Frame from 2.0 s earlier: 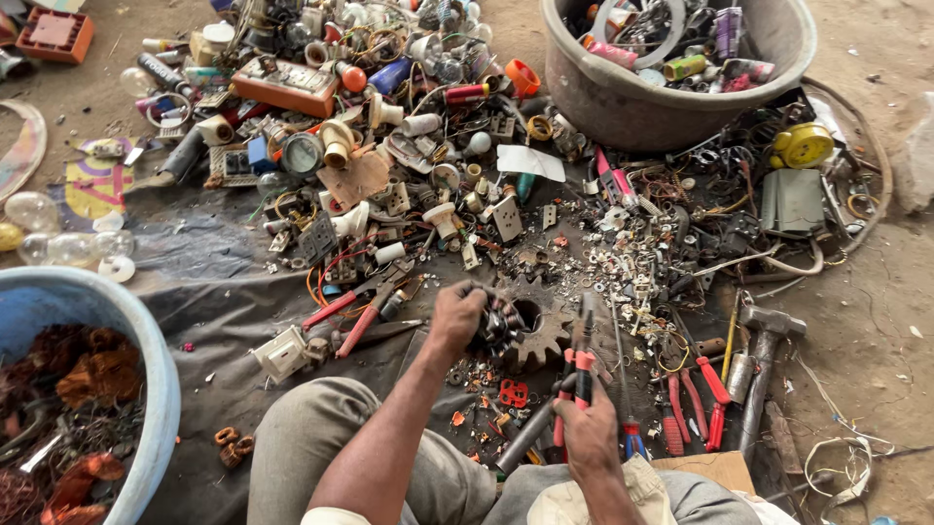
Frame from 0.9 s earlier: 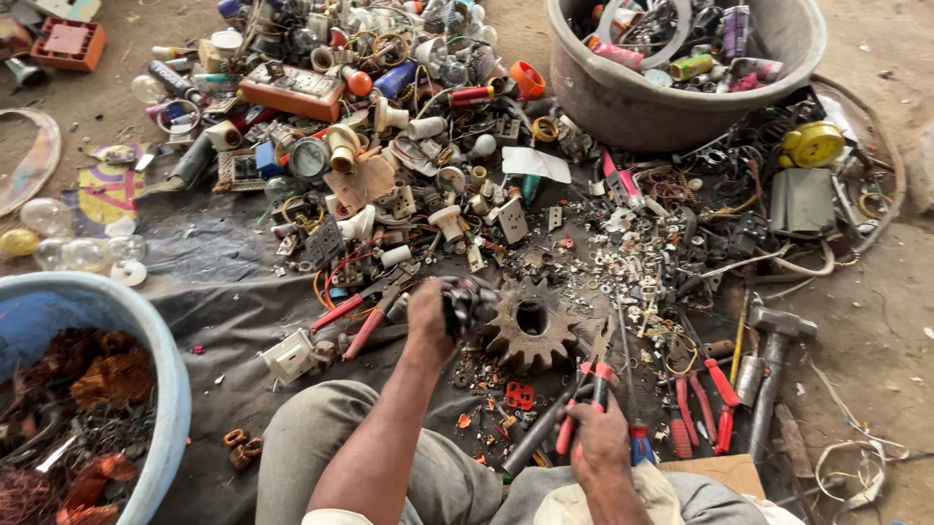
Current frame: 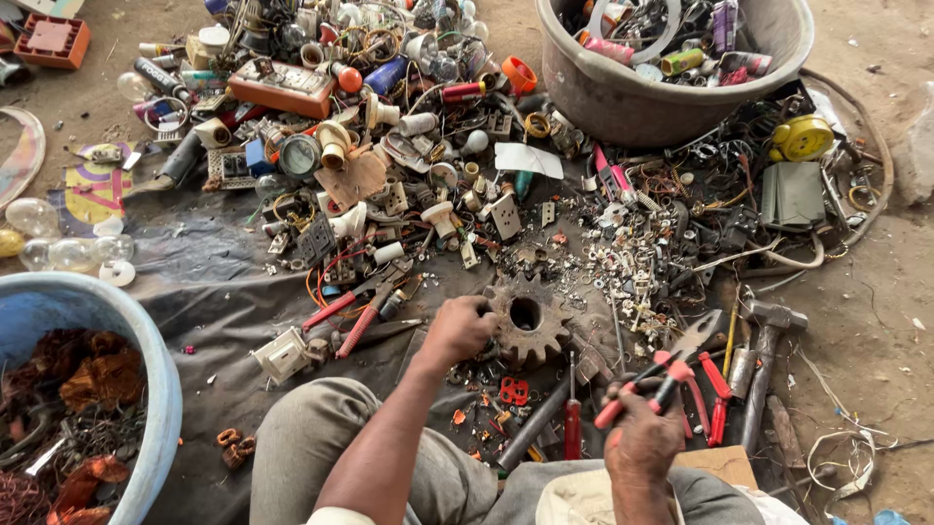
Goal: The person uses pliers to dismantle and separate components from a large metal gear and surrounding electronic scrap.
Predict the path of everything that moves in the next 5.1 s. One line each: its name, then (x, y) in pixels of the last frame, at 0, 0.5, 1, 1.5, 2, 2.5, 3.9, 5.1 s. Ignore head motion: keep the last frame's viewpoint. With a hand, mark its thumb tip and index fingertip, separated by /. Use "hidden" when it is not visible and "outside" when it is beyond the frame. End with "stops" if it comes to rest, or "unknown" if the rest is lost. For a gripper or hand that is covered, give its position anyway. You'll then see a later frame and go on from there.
red and black handled pliers: (670, 366) (673, 373) (587, 405) (546, 410) (540, 406) (535, 412) (535, 431) (542, 416)
small black electrical component: (487, 324) (477, 318) (480, 345) (473, 344) (477, 341) (482, 347) (484, 337) (491, 333)
left hand: (487, 316)/(490, 320) (469, 295)/(473, 292) (472, 328)/(471, 323) (463, 322)/(465, 323) (471, 322)/(471, 321) (485, 327)/(489, 322) (495, 338)/(499, 329) (505, 328)/(496, 326)
right hand: (627, 392)/(643, 378) (629, 399)/(648, 383) (587, 463)/(578, 407) (551, 444)/(562, 423) (552, 442)/(549, 431) (543, 455)/(545, 441) (536, 488)/(526, 450) (534, 457)/(529, 442)

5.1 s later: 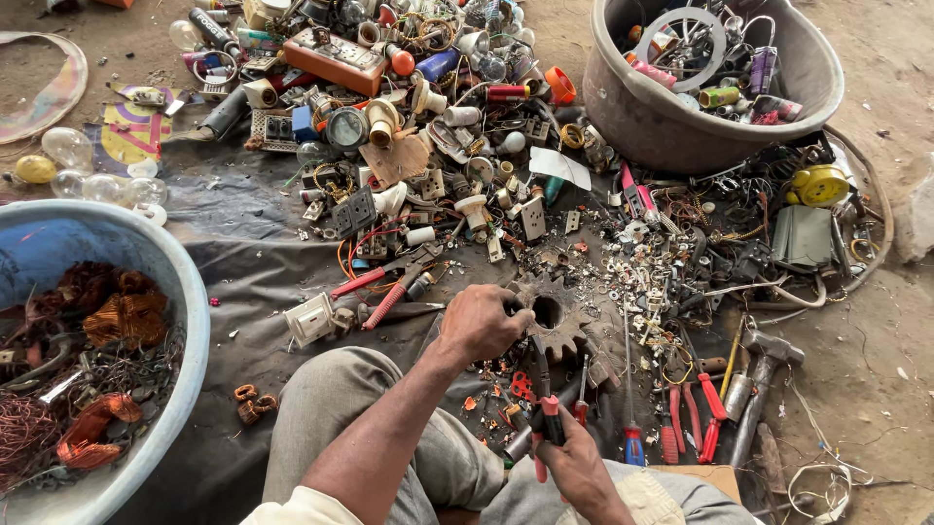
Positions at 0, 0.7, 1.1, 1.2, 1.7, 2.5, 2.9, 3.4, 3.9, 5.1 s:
red and black handled pliers: (547, 405) (549, 419) (549, 427) (548, 423) (565, 401) (599, 438) (612, 402) (567, 399) (547, 370) (568, 383)
small black electrical component: (514, 318) (522, 324) (501, 312) (506, 312) (511, 319) (467, 273) (482, 297) (494, 298) (502, 300) (490, 286)
left hand: (530, 314)/(518, 313) (538, 320)/(539, 313) (502, 283)/(512, 283) (511, 281)/(513, 282) (520, 309)/(507, 303) (484, 270)/(467, 271) (496, 292)/(479, 288) (508, 291)/(496, 293) (518, 291)/(504, 293) (504, 280)/(493, 283)
right hand: (537, 443)/(532, 429) (550, 474)/(531, 436) (551, 490)/(552, 460) (547, 485)/(544, 454) (567, 443)/(561, 417) (604, 480)/(603, 458) (610, 449)/(603, 423) (565, 453)/(561, 408) (545, 406)/(553, 402) (569, 422)/(569, 416)

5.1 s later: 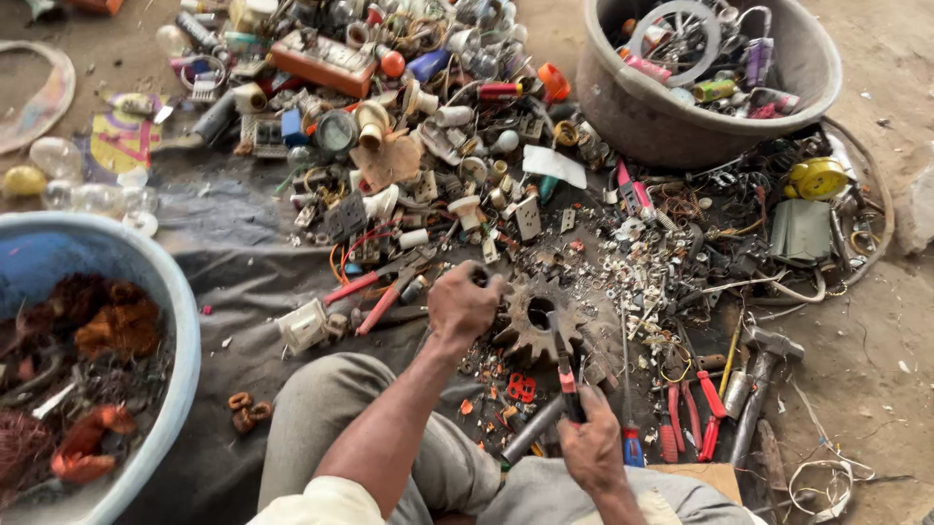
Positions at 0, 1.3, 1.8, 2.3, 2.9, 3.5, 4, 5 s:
red and black handled pliers: (566, 381) (551, 393) (546, 377) (551, 378) (572, 381) (639, 380) (655, 423) (590, 403)
small black electrical component: (485, 286) (473, 281) (493, 294) (501, 297) (490, 288) (505, 300) (491, 297) (476, 284)
left hand: (498, 279)/(487, 283) (485, 270)/(475, 274) (506, 282)/(495, 288) (513, 291)/(500, 291) (501, 283)/(492, 281) (519, 309)/(512, 300) (504, 294)/(488, 283) (489, 272)/(478, 275)
right hand: (569, 420)/(569, 414) (547, 435)/(543, 396) (536, 413)/(538, 390) (547, 412)/(541, 391) (566, 419)/(560, 393) (626, 418)/(624, 410) (643, 461)/(648, 437) (591, 464)/(589, 438)

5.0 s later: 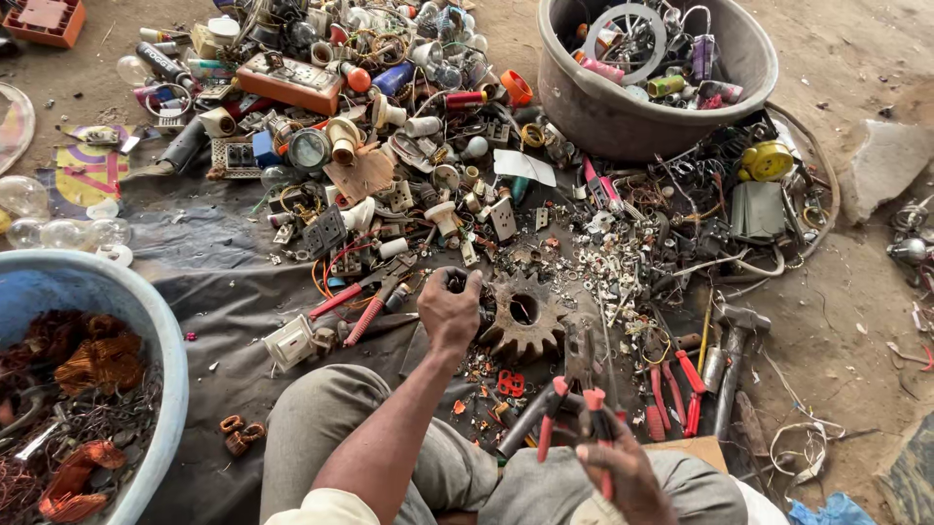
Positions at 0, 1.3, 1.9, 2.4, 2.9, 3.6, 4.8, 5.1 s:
red and black handled pliers: (578, 395) (539, 383) (530, 377) (548, 377) (577, 373) (608, 394) (629, 421) (549, 384)
small black electrical component: (463, 287) (476, 291) (480, 294) (488, 298) (510, 318) (452, 289) (472, 305) (484, 310)
left hand: (475, 274)/(464, 278) (489, 278)/(478, 285) (495, 283)/(481, 284) (501, 288)/(493, 291) (526, 317)/(521, 309) (465, 276)/(449, 277) (437, 259)/(451, 281) (456, 265)/(455, 272)
right hand: (583, 454)/(579, 429) (531, 426)/(535, 417) (525, 416)/(521, 405) (542, 417)/(537, 388) (565, 409)/(562, 401) (590, 433)/(591, 419) (631, 479)/(625, 430) (550, 426)/(553, 412)

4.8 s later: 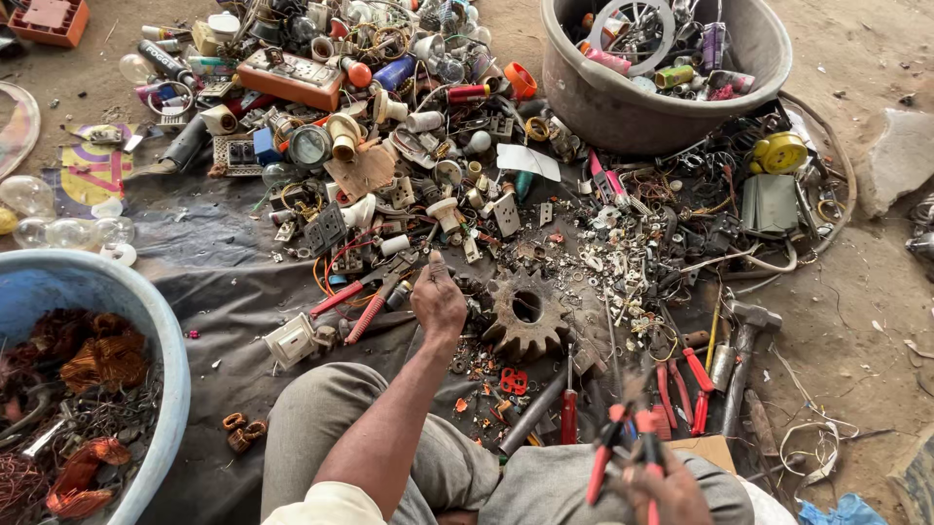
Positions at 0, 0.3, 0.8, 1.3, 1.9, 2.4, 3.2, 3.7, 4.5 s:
red and black handled pliers: (630, 419) (548, 382) (539, 379) (537, 374) (548, 385) (577, 408) (591, 402) (546, 389) (535, 382)
small black electrical component: (470, 303) (481, 308) (489, 309) (498, 307) (484, 305) (469, 308) (477, 302) (486, 309) (492, 309)
left hand: (433, 257)/(449, 279) (452, 263)/(452, 270) (456, 263)/(472, 292) (486, 274)/(485, 291) (464, 262)/(465, 268) (423, 262)/(449, 288) (440, 264)/(446, 277) (447, 264)/(464, 285) (465, 277)/(470, 285)
right hand: (633, 477)/(627, 428) (549, 424)/(552, 411) (537, 418)/(543, 412) (540, 412)/(541, 412) (549, 428)/(544, 415) (579, 454)/(572, 440) (586, 443)/(591, 414) (554, 424)/(549, 404) (538, 423)/(544, 424)

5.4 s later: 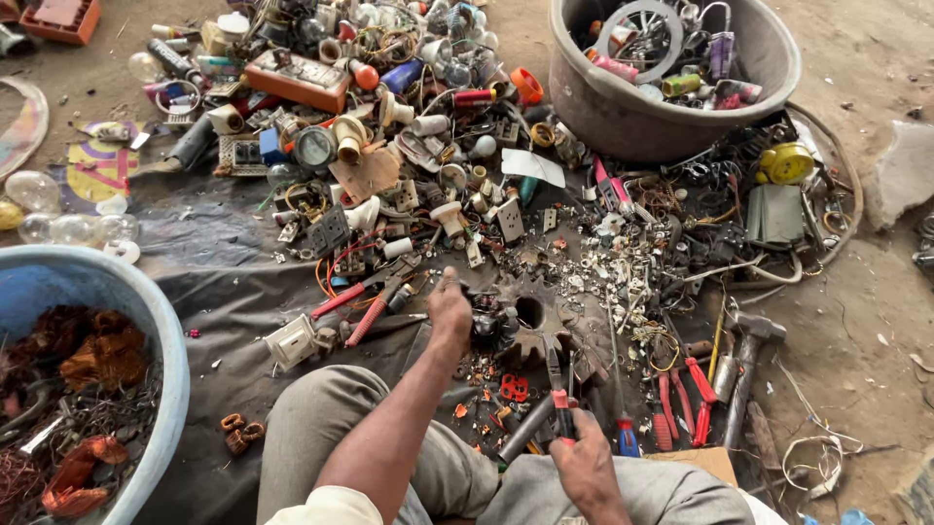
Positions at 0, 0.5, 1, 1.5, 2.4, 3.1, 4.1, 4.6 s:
red and black handled pliers: (559, 398) (576, 386) (575, 392) (540, 394) (539, 401) (535, 396) (536, 407) (537, 419)
left hand: (447, 262)/(460, 264) (495, 275)/(508, 294) (481, 272)/(490, 295) (484, 275)/(491, 289) (503, 283)/(498, 300) (510, 290)/(496, 299) (489, 273)/(502, 297) (456, 260)/(470, 284)
right hand: (560, 443)/(559, 427) (574, 429)/(574, 414) (570, 439)/(569, 417) (540, 437)/(536, 424) (541, 444)/(535, 425) (538, 435)/(534, 428) (529, 446)/(526, 428) (528, 465)/(525, 422)

